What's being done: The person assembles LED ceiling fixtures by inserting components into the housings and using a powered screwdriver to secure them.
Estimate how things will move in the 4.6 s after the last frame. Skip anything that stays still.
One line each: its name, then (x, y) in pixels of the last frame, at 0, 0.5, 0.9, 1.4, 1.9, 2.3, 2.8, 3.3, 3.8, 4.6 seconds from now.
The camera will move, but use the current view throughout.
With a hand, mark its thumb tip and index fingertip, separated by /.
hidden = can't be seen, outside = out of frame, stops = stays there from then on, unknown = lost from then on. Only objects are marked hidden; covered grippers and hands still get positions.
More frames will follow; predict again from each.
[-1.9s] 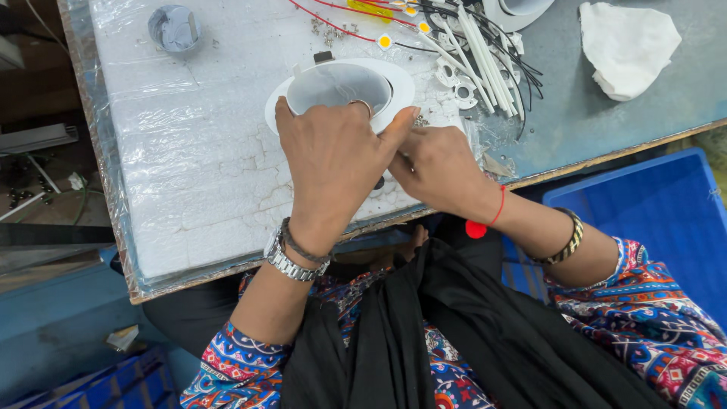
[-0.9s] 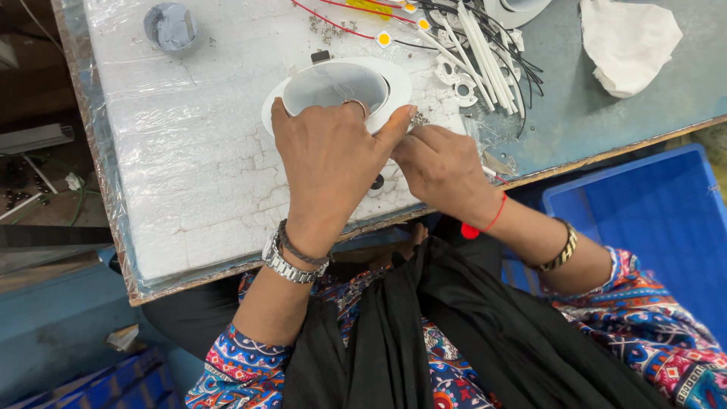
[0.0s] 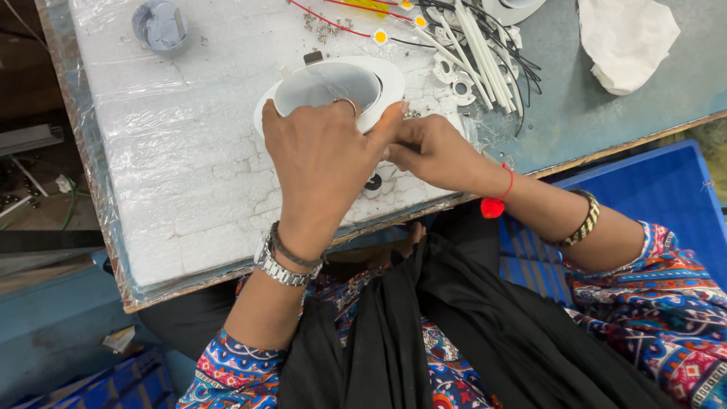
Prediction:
white finned downlight housing with wires: (332, 109) (336, 109) (329, 111) (327, 110) (331, 109) (325, 113) (316, 122) stops
thin white wire sleeve: hidden hidden hidden (469, 165) (476, 156) (482, 149) (481, 128) (478, 124) (461, 190) (443, 168)
left hand: (399, 105)/(348, 135) (404, 114)/(353, 145) (396, 110)/(344, 140) (393, 104)/(340, 138) (397, 105)/(348, 129) (386, 101)/(339, 117) (384, 98)/(336, 138) (391, 103)/(339, 135) stops
right hand: (387, 153)/(383, 151) (390, 150)/(393, 149) (387, 151)/(387, 149) (378, 160)/(382, 151) (385, 151)/(389, 144) (381, 161)/(380, 151) (389, 148)/(377, 142) (379, 148)/(380, 139) (375, 144)/(382, 159) (384, 146)/(381, 146)

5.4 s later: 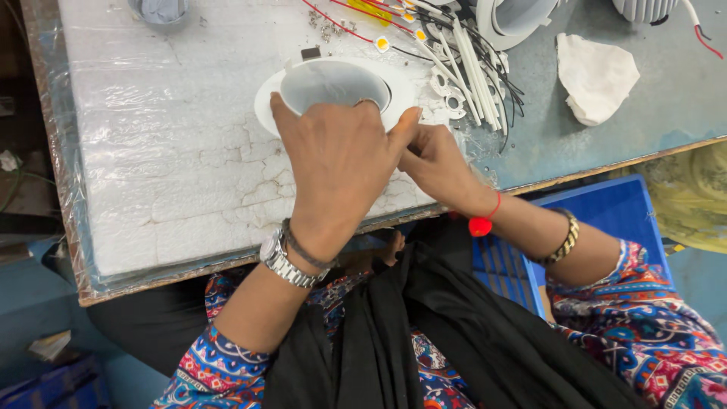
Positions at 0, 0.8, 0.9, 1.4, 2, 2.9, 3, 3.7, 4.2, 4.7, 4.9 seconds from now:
white finned downlight housing with wires: (336, 111) (307, 155) (312, 152) (296, 145) (307, 101) (325, 133) (327, 136) (333, 101) (397, 130) (402, 118) (402, 118)
thin white wire sleeve: hidden (432, 210) (428, 208) (396, 147) (440, 160) (451, 127) (348, 106) (510, 181) (538, 241) (562, 188) (573, 194)
left hand: (417, 110)/(361, 135) (405, 126)/(370, 139) (404, 123)/(368, 140) (376, 104)/(345, 84) (344, 68)/(315, 66) unknown
right hand: (393, 149)/(388, 155) (399, 148)/(397, 152) (395, 147)/(399, 150) (369, 132)/(374, 133) (348, 108)/(352, 110) (344, 112)/(355, 105) (346, 117)/(355, 107) (490, 157)/(471, 165) (542, 220)/(533, 217) (598, 239)/(576, 223) (552, 231)/(557, 192)

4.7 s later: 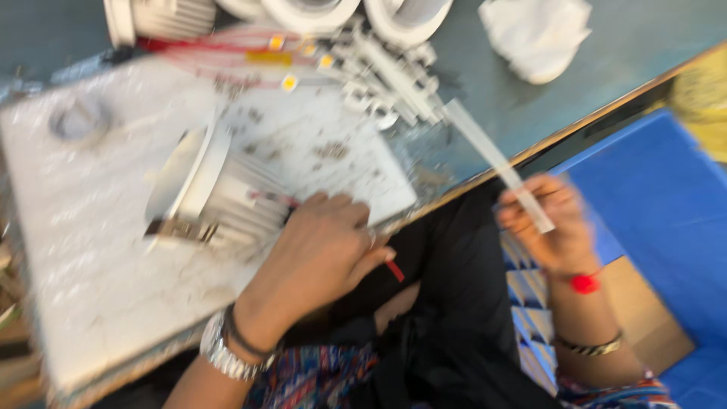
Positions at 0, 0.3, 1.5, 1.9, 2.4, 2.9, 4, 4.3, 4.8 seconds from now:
white finned downlight housing with wires: (216, 191) (216, 191) (216, 191) (216, 191) (216, 191) (216, 191) (216, 191) (216, 191) (238, 170)
thin white wire sleeve: (500, 165) (506, 169) (457, 205) (456, 208) (455, 208) (451, 206) (410, 168) (374, 161) (346, 176)
left hand: (388, 262)/(375, 248) (406, 260)/(398, 243) (407, 200)/(398, 198) (405, 203)/(398, 201) (403, 204)/(395, 205) (396, 197)/(399, 200) (358, 177)/(344, 180) (261, 182)/(210, 119) (255, 196)/(232, 180)
right hand: (553, 203)/(528, 193) (500, 211)/(491, 172) (461, 214)/(449, 203) (460, 216)/(449, 202) (458, 216)/(449, 199) (454, 213)/(446, 194) (427, 173)/(415, 157) (356, 171)/(346, 157) (300, 186)/(291, 173)

